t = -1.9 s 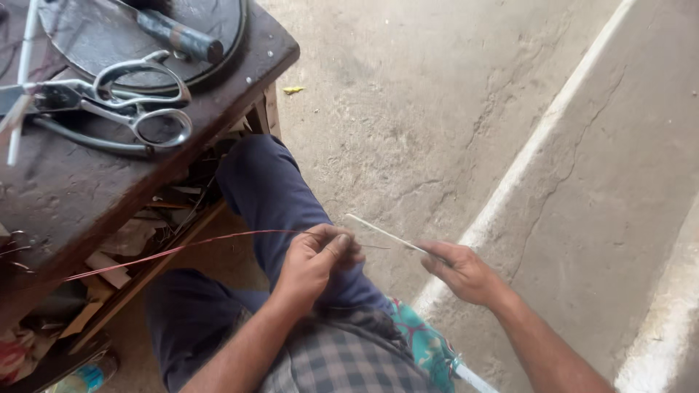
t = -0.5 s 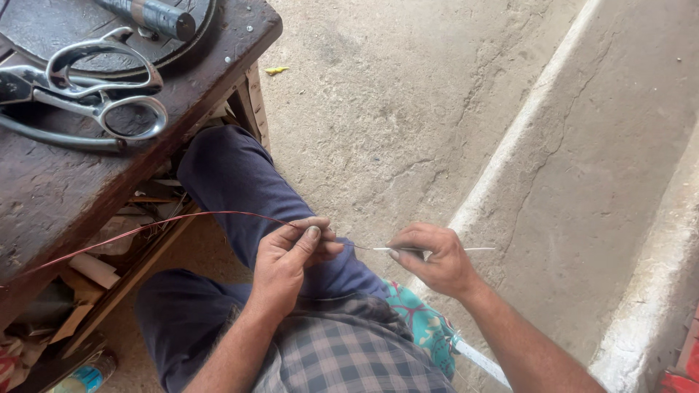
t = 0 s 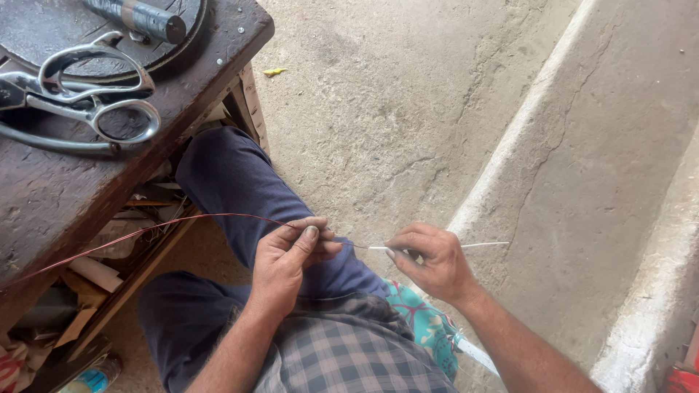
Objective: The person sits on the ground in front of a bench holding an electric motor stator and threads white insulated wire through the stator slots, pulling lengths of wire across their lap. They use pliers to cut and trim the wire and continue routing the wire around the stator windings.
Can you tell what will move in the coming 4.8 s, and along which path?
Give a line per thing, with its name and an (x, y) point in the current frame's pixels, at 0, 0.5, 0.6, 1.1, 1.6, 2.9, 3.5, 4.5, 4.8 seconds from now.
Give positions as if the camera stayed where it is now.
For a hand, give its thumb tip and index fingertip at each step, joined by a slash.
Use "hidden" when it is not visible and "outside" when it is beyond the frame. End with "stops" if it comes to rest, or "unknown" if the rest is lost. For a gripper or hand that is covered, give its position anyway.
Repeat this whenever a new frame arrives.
thin reddish copper wire: (208, 215) (207, 215) (208, 215) (203, 216) (182, 210) (211, 270) (155, 260) (81, 304) (107, 287)
white insulating sleeve: (442, 247) (442, 245) (443, 245) (390, 255) (425, 254) (529, 210) (480, 223) (391, 213) (338, 226)
left hand: (311, 228)/(325, 224) (312, 229)/(325, 224) (312, 228)/(325, 224) (314, 230)/(328, 223) (352, 269)/(378, 238) (386, 258)/(386, 253) (297, 253)/(298, 232) (195, 263)/(206, 244) (56, 315)/(44, 311)
right hand: (391, 252)/(389, 249) (391, 251)/(388, 248) (389, 251)/(387, 249) (364, 257)/(357, 247) (386, 254)/(370, 247) (414, 255)/(404, 246) (380, 253)/(377, 241) (241, 251)/(232, 241) (216, 245)/(214, 232)

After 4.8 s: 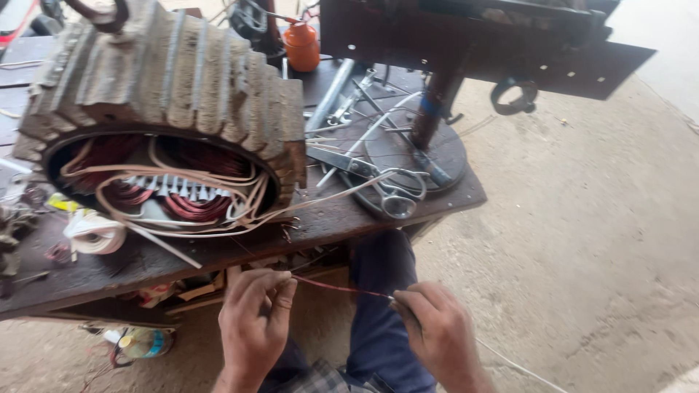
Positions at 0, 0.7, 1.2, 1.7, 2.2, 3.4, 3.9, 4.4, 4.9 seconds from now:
thin reddish copper wire: (322, 285) (314, 284) (265, 261) (246, 253) hidden (436, 242) (391, 138) (399, 152) (406, 224)
white insulating sleeve: (486, 347) (426, 356) (382, 328) (366, 335) (341, 317) (324, 245) (303, 190) (314, 191) (297, 229)
left hand: (294, 281)/(290, 275) (289, 266)/(301, 271) (249, 251)/(258, 250) (276, 271)/(291, 265) (316, 293)/(328, 296) (244, 238)/(251, 235) (248, 221)/(247, 219) (250, 219)/(248, 218) (248, 242)/(249, 243)
right hand: (393, 305)/(399, 296) (352, 308)/(357, 304) (294, 283)/(295, 278) (316, 309)/(310, 271) outside (461, 242)/(459, 238) (367, 160)/(373, 163) (375, 156)/(376, 147) (396, 231)/(395, 220)

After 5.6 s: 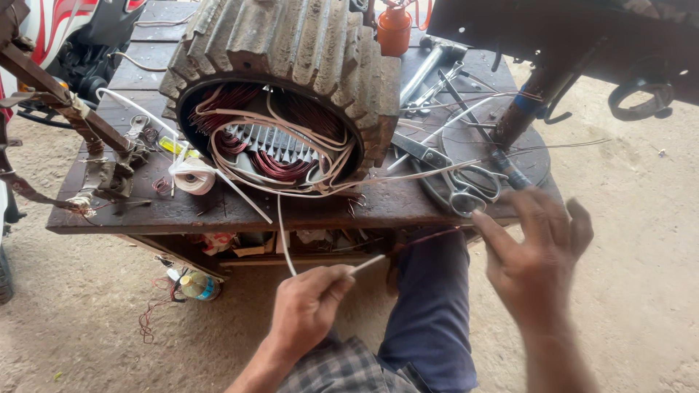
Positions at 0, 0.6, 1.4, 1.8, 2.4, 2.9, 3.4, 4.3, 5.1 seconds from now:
thin reddish copper wire: (424, 238) (360, 243) (319, 241) (323, 220) (320, 215) (327, 201) (330, 200) (324, 203) (320, 206)
white insulating sleeve: (292, 270) (271, 272) (261, 279) (277, 300) (279, 293) (274, 294) (258, 280) (266, 283) (275, 291)
left hand: (349, 280)/(349, 270) (316, 277)/(313, 268) (315, 316)/(302, 305) (321, 244)/(310, 236) (319, 226)/(320, 225) (331, 204)/(330, 202) (334, 205)/(331, 199) (328, 210)/(328, 204) (323, 213)/(320, 206)
right hand: (484, 234)/(480, 227) (441, 240)/(454, 221) (313, 284)/(300, 284) (313, 282)/(302, 289) (317, 295)/(309, 301) (318, 280)/(308, 286) (316, 271)/(306, 276) (313, 271)/(311, 280) (315, 278)/(310, 274)

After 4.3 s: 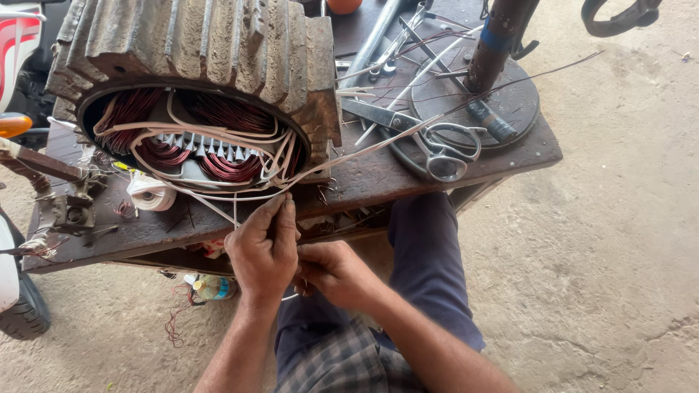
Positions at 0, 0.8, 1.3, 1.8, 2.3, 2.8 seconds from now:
thin reddish copper wire: (287, 194) (284, 199) (285, 194) (295, 186) (314, 184) (297, 182)
left hand: (289, 203)/(290, 195) (287, 206)/(283, 198) (287, 202)/(284, 196) (295, 193)/(291, 187) (310, 198)/(308, 189) (299, 199)/(295, 188)
right hand: (292, 266)/(291, 276) (294, 274)/(289, 271) (360, 130)/(351, 117) (343, 91)/(329, 90) (356, 77)/(341, 85) (363, 68)/(347, 68)

